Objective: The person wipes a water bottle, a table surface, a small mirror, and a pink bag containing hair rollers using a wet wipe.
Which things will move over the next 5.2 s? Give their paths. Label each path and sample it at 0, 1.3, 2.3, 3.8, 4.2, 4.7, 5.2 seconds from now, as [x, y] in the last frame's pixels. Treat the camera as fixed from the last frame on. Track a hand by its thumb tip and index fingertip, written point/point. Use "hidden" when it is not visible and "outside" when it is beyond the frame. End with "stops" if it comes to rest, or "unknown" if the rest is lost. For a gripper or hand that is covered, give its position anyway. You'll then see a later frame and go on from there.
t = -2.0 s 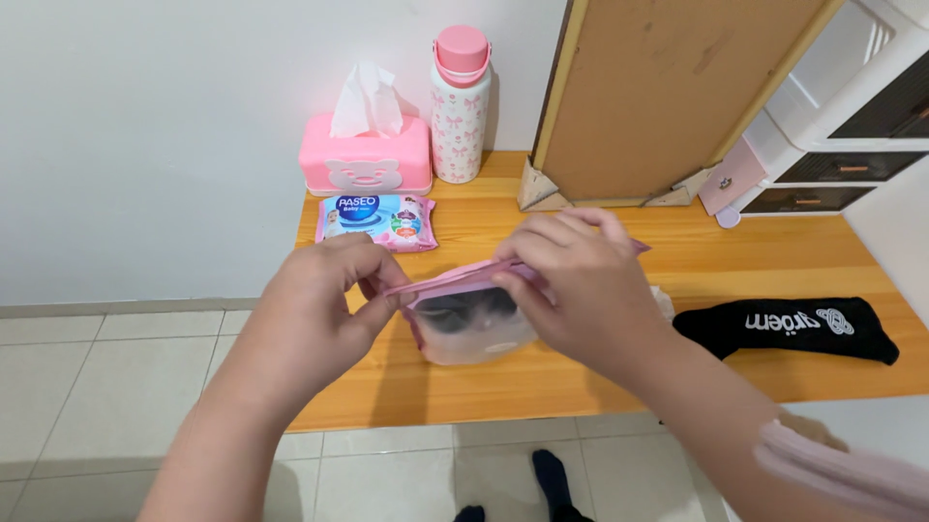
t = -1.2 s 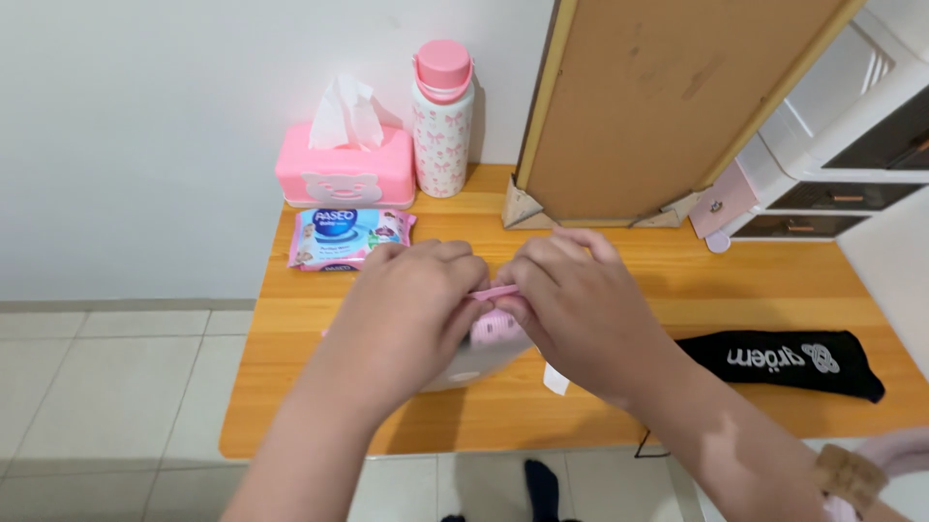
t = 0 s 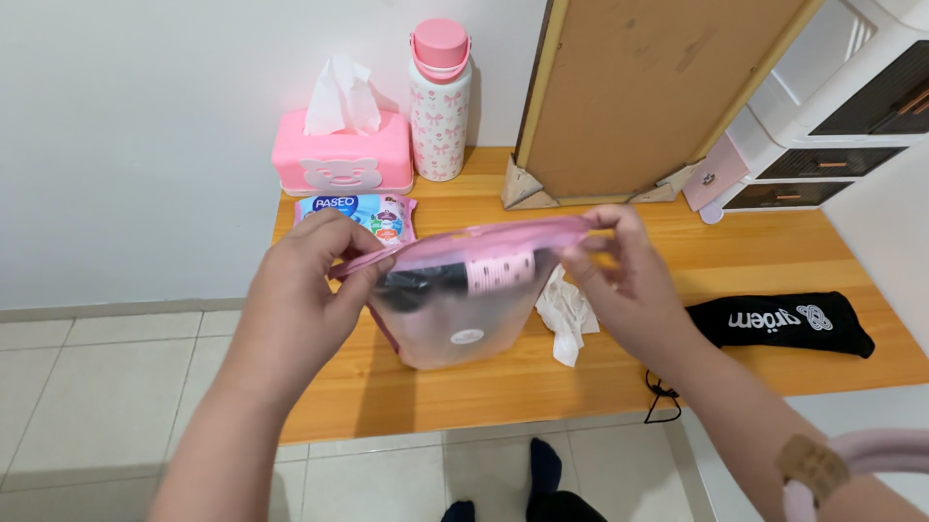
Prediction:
pink bag of hair rollers: [462, 294] [443, 333] [418, 291] [456, 296] [440, 326] [435, 322] [436, 352]
white wet wipe: hidden [627, 290] [437, 242] [522, 257] [408, 364] [367, 355] [482, 274]
left hand: [384, 262]/[371, 255] [421, 334]/[380, 328] [434, 390]/[372, 304] [426, 371]/[414, 338] [406, 384]/[380, 383] [404, 401]/[380, 387] [410, 408]/[384, 403]
right hand: [567, 258]/[581, 227] [616, 323]/[616, 284] [435, 302]/[435, 267] [515, 307]/[521, 261] [436, 430]/[407, 379] [401, 410]/[384, 348] [478, 315]/[489, 281]

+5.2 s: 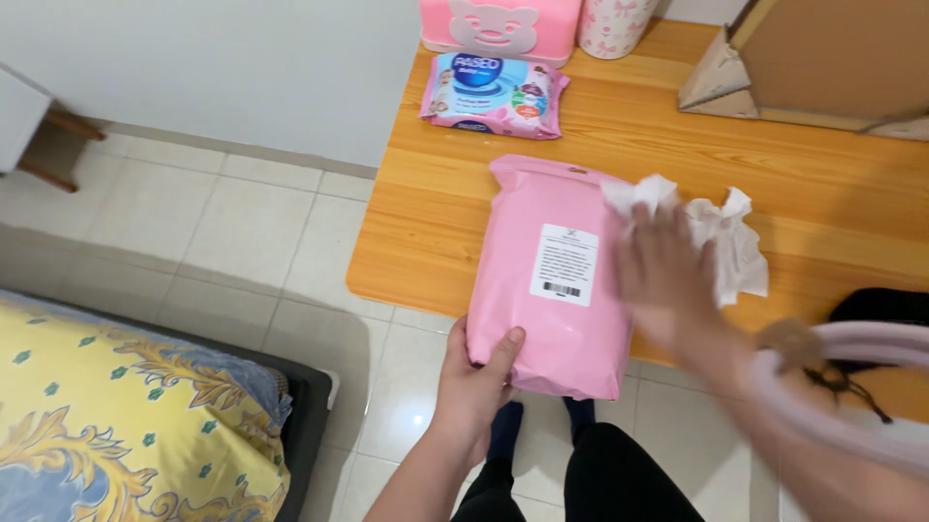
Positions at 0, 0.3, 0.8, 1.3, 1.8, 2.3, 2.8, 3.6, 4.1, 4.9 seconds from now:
pink bag of hair rollers: [557, 278] [574, 275] [563, 285] [560, 283] [564, 309] [642, 209] outside outside outside outside
white wet wipe: [642, 200] [542, 341] [507, 310] [577, 319] [668, 276] [835, 196] outside outside outside outside
left hand: [519, 331]/[485, 314] [504, 319]/[492, 319] [495, 307]/[510, 331] [532, 331]/[505, 324] [505, 333]/[504, 329] [555, 285]/[512, 231] [867, 353]/[828, 250] outside outside outside
right hand: [615, 249]/[635, 210] [535, 415]/[546, 340] [519, 401]/[522, 333] [564, 400]/[578, 362] [656, 273]/[613, 271] [658, 369]/[680, 306] outside outside outside outside

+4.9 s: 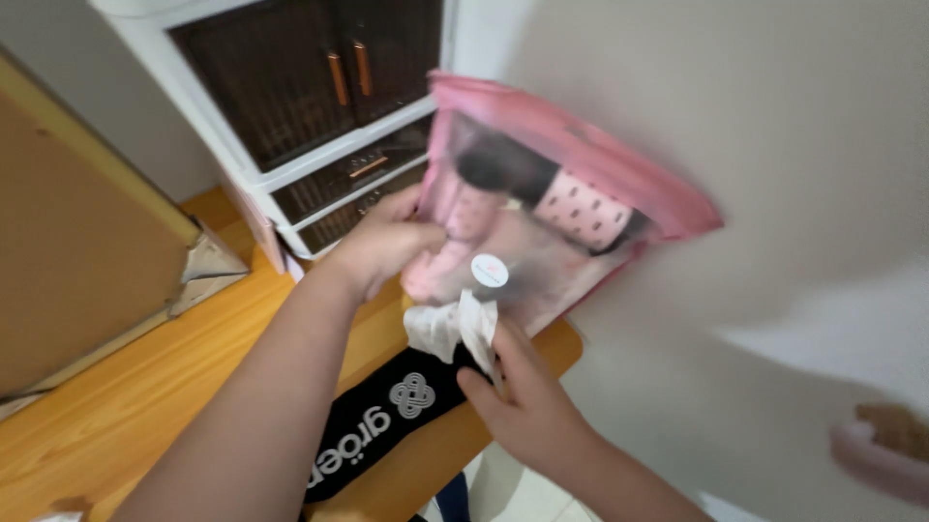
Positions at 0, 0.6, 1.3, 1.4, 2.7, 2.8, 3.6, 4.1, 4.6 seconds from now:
white wet wipe: [456, 329] [486, 293] [432, 380] [424, 384] hidden hidden [572, 421] [562, 352] [523, 345]
black gröem drawstring pouch: [380, 418] [380, 418] [291, 510] outside [371, 415] [404, 397] [486, 326] [492, 339] [466, 328]
left hand: [441, 241]/[453, 187] [431, 237]/[436, 226] [333, 518]/[307, 430] outside/[278, 469] [436, 466]/[420, 437] [459, 450]/[448, 421] [474, 343]/[443, 300] [541, 429]/[512, 407] [514, 402]/[465, 353]
right hand: [465, 377]/[465, 316] [492, 338]/[492, 281] [441, 399]/[450, 368] [423, 433]/[441, 381] [465, 461]/[437, 473] [488, 450]/[472, 444] [544, 417]/[564, 380] [532, 316]/[541, 272] [501, 305]/[499, 255]

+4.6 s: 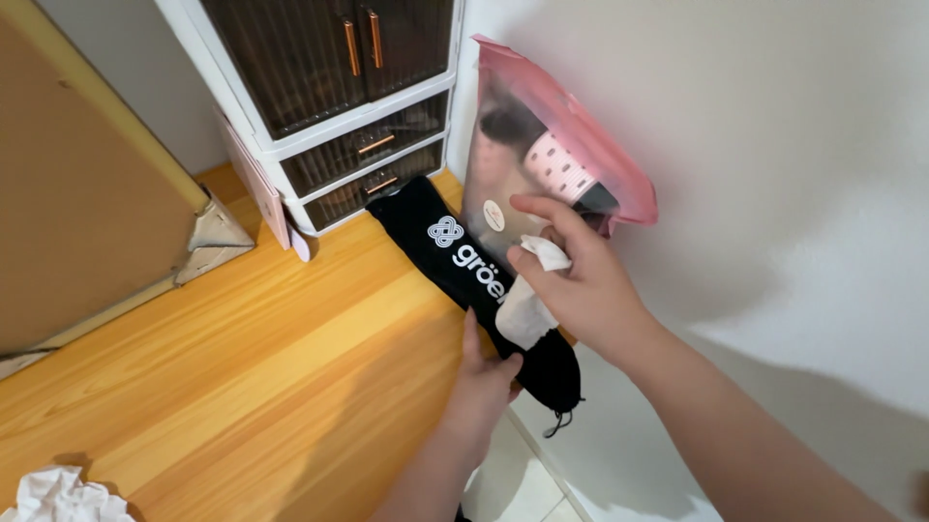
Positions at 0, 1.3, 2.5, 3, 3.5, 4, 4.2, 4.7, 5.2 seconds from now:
white wet wipe: [531, 293] [391, 332] [35, 487] [293, 263] outside outside outside outside outside
crumpled white wipe: [65, 497] outside outside outside outside outside outside outside outside
black gröem drawstring pouch: [476, 278] [485, 234] stops
left hand: [516, 358]/[470, 313] outside outside outside outside outside outside outside outside
right hand: [512, 253]/[511, 207] [360, 397]/[366, 332] outside/[58, 515] [259, 301]/[271, 263] outside outside outside outside outside

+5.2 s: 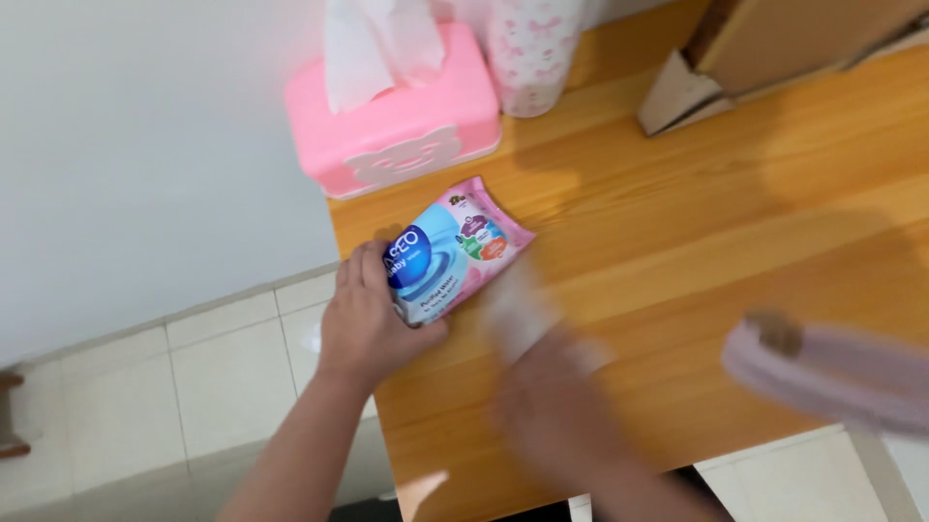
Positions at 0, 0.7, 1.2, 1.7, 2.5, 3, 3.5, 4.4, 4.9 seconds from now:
white wet wipe: [520, 312] [728, 320] outside outside [696, 235] [919, 94] [692, 167] outside [481, 487]
crumpled white wipe: [314, 336] [467, 330] [633, 284] [769, 294] [775, 313] [845, 292] [716, 348] [725, 468] [625, 463]
Paseo baby wipes pack: [443, 258] [433, 235] stops
left hand: [438, 323]/[384, 246] [575, 317]/[573, 276] [631, 283]/[648, 261] [776, 292]/[779, 274] [738, 289]/[724, 248] [869, 256]/[848, 267] [694, 354]/[673, 299] [689, 463]/[725, 396] [599, 454]/[591, 391]
right hand: [518, 397]/[529, 350] [825, 369]/[816, 367] outside outside [736, 311]/[706, 258] [897, 161]/[896, 128] [668, 246]/[676, 178] [906, 249]/outside outside/[580, 512]

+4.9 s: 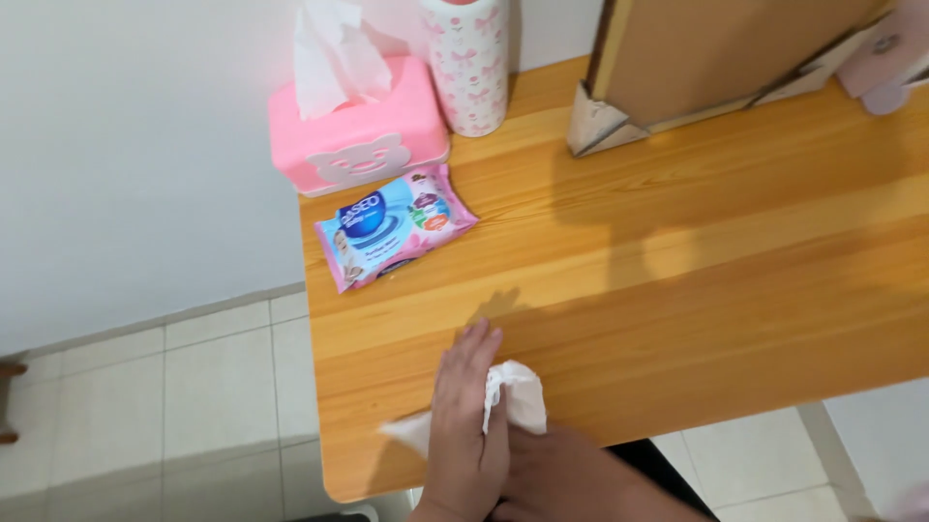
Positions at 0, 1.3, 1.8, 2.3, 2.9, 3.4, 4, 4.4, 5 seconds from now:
white wet wipe: [411, 431] outside outside [530, 366] [755, 246] [379, 353] [916, 360] [604, 505] outside
crumpled white wipe: [517, 396] [749, 360] [750, 351] outside outside outside [509, 507] outside outside
left hand: [499, 389]/[495, 334] [721, 361]/[748, 313] [723, 342]/[740, 307] [513, 503]/[529, 481] outside [421, 511]/[435, 520] [459, 453]/[478, 416] [454, 504]/[511, 448] outside/[542, 468]
right hand: [510, 505]/[494, 460] [914, 151]/outside outside [521, 453]/[522, 378] [670, 260]/[674, 230] [398, 432]/[397, 386] [812, 412]/[847, 360] outside/[599, 475] outside

